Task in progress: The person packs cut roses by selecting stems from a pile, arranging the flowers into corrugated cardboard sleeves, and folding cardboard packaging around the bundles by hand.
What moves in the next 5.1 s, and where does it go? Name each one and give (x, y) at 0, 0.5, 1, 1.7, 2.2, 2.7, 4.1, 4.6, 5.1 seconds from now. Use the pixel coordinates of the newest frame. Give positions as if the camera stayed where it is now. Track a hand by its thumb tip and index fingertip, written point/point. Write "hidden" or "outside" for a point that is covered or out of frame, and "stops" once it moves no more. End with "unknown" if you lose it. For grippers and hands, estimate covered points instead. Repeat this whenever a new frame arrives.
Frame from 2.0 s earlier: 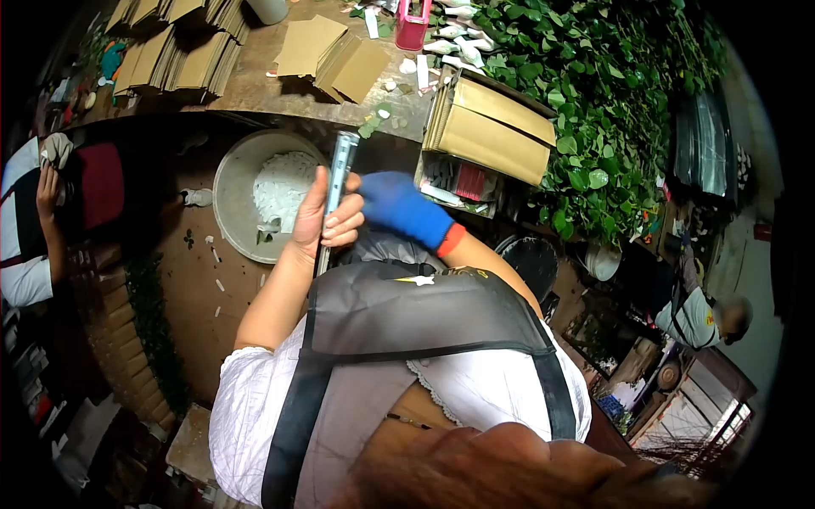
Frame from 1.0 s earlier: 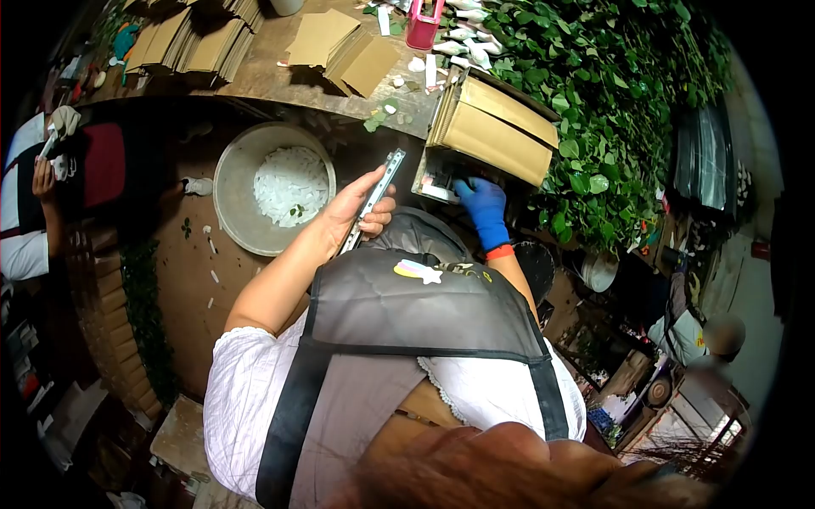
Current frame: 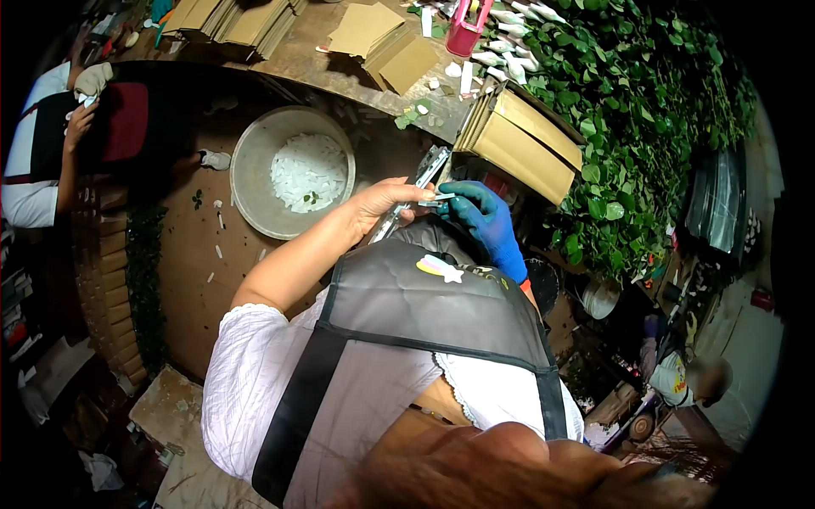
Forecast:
black and metal stapler: (411, 191) (413, 192) (415, 196) (407, 192) (408, 192) (409, 193) (407, 193) (398, 195) (391, 189)
small box of staples: (436, 200) (441, 198) (450, 195) hidden hidden (440, 187) (457, 205) (442, 200) (428, 196)
left hand: (432, 193)/(433, 190) (435, 200)/(434, 192) (439, 205)/(438, 197) (426, 192)/(425, 189) (430, 191)/(427, 192) (434, 199)/(429, 194) (407, 158)/(432, 180) (401, 164)/(416, 180) (397, 158)/(413, 176)
right hand: (457, 202)/(446, 186) (463, 198)/(457, 182) (459, 180)/(456, 153) (429, 211)/(431, 189) (445, 208)/(440, 190) (457, 184)/(452, 181) (431, 194)/(429, 175) (414, 197)/(412, 183) (398, 196)/(405, 166)

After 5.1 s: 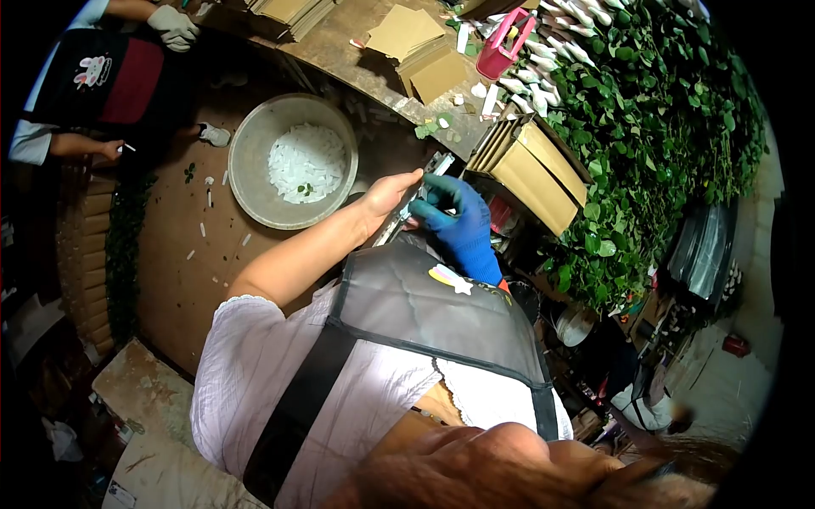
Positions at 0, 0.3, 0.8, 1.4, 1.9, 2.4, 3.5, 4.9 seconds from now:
black and metal stapler: (411, 199) (403, 187) (439, 66) (480, 162) (567, 216) (612, 239) (601, 237) (499, 110)
left hand: (422, 169)/(436, 190) (410, 155)/(426, 173) (443, 51)/(468, 67) (461, 185)/(462, 197) (531, 198)/(518, 190) (535, 204)/(567, 176) (554, 247)/(568, 195) (490, 100)/(492, 98)
right hand: (419, 207)/(429, 179) (425, 200)/(437, 159) (398, 183)/(398, 158) (487, 187)/(529, 138) (523, 231)/(535, 202) (582, 239)/(580, 226) (569, 248)/(580, 235) (559, 208)/(566, 192)

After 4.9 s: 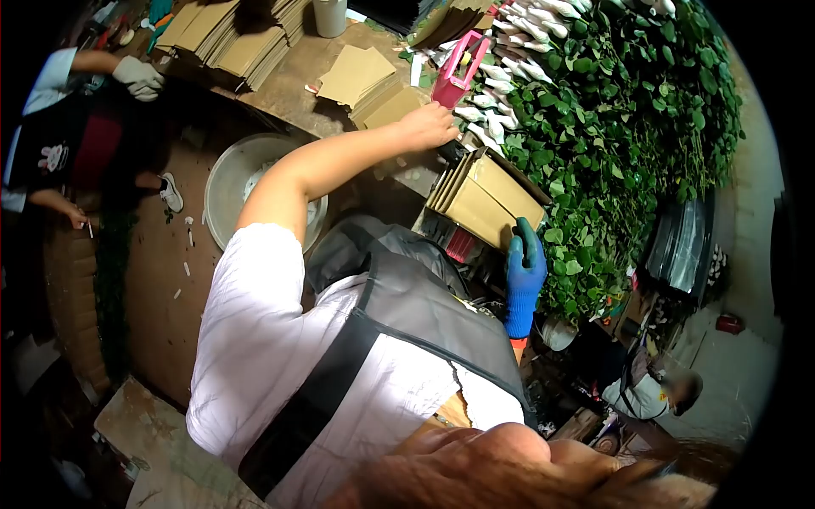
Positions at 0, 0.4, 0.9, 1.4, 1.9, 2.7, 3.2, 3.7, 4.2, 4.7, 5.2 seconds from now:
black and metal stapler: (450, 149) (426, 145) stops
left hand: (443, 135)/(445, 132) (433, 140)/(442, 134) (454, 92)/(449, 79) (462, 69)/(453, 76) (504, 166)/(488, 177) (464, 207)/(435, 195) (417, 132)/(407, 123) (458, 84)/(434, 74) (469, 104)/(463, 114) (443, 126)/(445, 144) (455, 101)/(448, 107)
right hand: (516, 240)/(522, 223) (523, 254)/(530, 239) (512, 234)/(520, 217) (517, 241)/(525, 226) (525, 237)/(532, 220) (507, 204)/(500, 187) (499, 213)/(489, 200) (502, 207)/(498, 189) (475, 152)/(461, 142) (473, 144)/(460, 141) (452, 164)/(443, 166)

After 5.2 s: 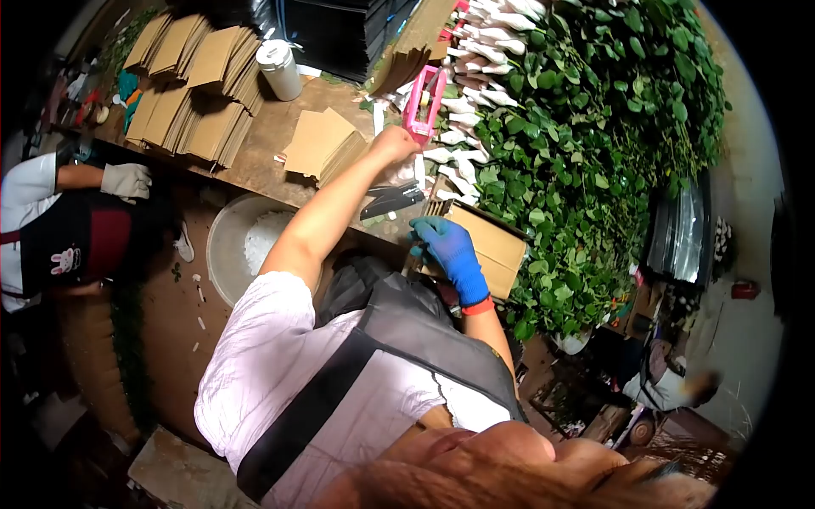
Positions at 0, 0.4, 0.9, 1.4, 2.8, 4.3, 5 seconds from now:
cardboard-wrapped rose bundle: (480, 251) (480, 251) (480, 251) (480, 251) (516, 273) (518, 479) (438, 442)
left hand: (421, 146)/(415, 154) (489, 212)/(496, 205) (532, 225)/(531, 215) (538, 253)/(555, 249) (452, 263)/(471, 243) (516, 463)/(530, 463) (458, 341)/(480, 350)
right hand: (419, 224)/(412, 225) (496, 320)/(475, 314) (499, 317)/(486, 310) (478, 280)/(488, 269) (562, 327)/(579, 318) (491, 485)/(496, 478) (427, 447)/(419, 446)

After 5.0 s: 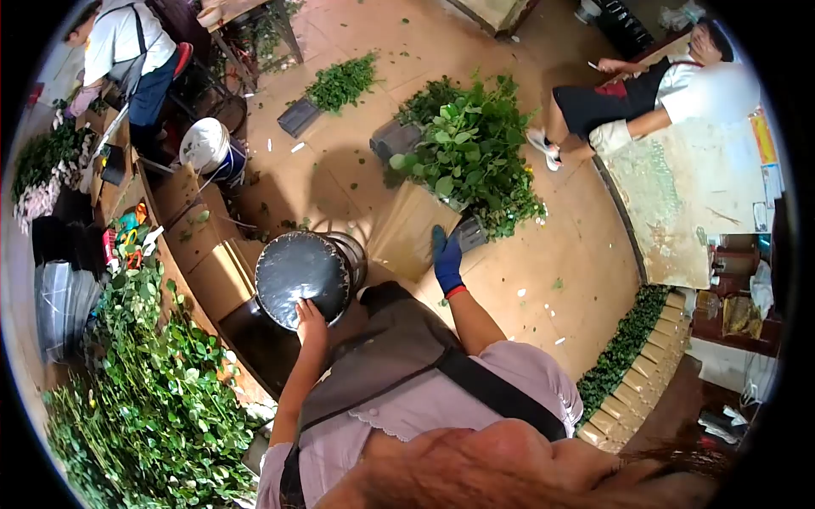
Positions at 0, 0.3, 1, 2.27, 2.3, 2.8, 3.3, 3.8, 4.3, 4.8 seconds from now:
cardboard-wrapped rose bundle: (418, 229) (436, 248) (459, 199) hidden hidden hidden hidden hidden hidden hidden
long corrugated cardboard sheet: hidden hidden hidden hidden hidden hidden hidden (231, 273) (225, 235) (132, 340)
left hand: (325, 324)/(305, 299) (321, 326)/(305, 301) (326, 327)/(305, 303) (308, 470)/(291, 483) (309, 472)/(293, 485) (314, 463)/(313, 465) (316, 456)/(312, 465) (319, 455)/(310, 462) (319, 454)/(312, 461) (247, 451)/(221, 457)
right hand: (436, 231)/(444, 226) (462, 251)/(461, 252) (454, 225)/(461, 227) (295, 469)/(274, 476) (297, 467)/(279, 474) (290, 467)/(281, 466) (242, 452)/(241, 452) (233, 278)/(238, 251) (240, 228)/(244, 222) (90, 287)/(82, 305)

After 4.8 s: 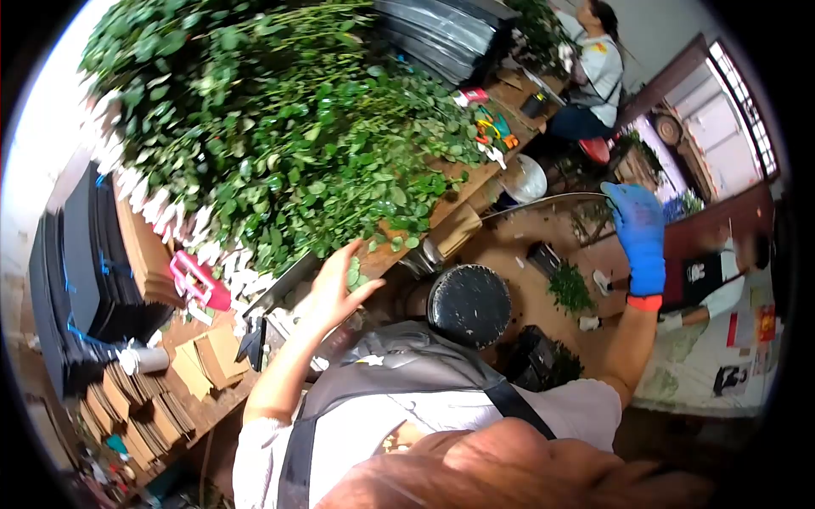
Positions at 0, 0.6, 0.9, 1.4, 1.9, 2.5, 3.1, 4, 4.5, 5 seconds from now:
long corrugated cardboard sheet: (545, 200) (302, 216) (294, 316) (306, 311) (316, 315) (303, 307) (294, 297) (317, 306) stops
small cardboard insert: hidden hidden hidden hidden hidden (215, 361) (225, 357) (295, 321) (275, 321) (304, 327)
left hand: (381, 286)/(356, 241) (322, 261)/(341, 276) (279, 351)/(288, 370) (321, 324)/(304, 300) (325, 326)/(300, 300) (323, 327)/(301, 297) (307, 322)/(294, 300) (319, 325)/(307, 305) (316, 322)/(304, 302) (285, 344)/(272, 327)
right hand: (619, 205)/(606, 184) (476, 76)/(398, 44) (315, 240)/(311, 238) (296, 266)/(299, 264) (283, 293)/(273, 279) (320, 356)/(304, 346) (223, 340)/(202, 324) (309, 326)/(297, 306) (287, 314)/(288, 306) (299, 311)/(321, 312)

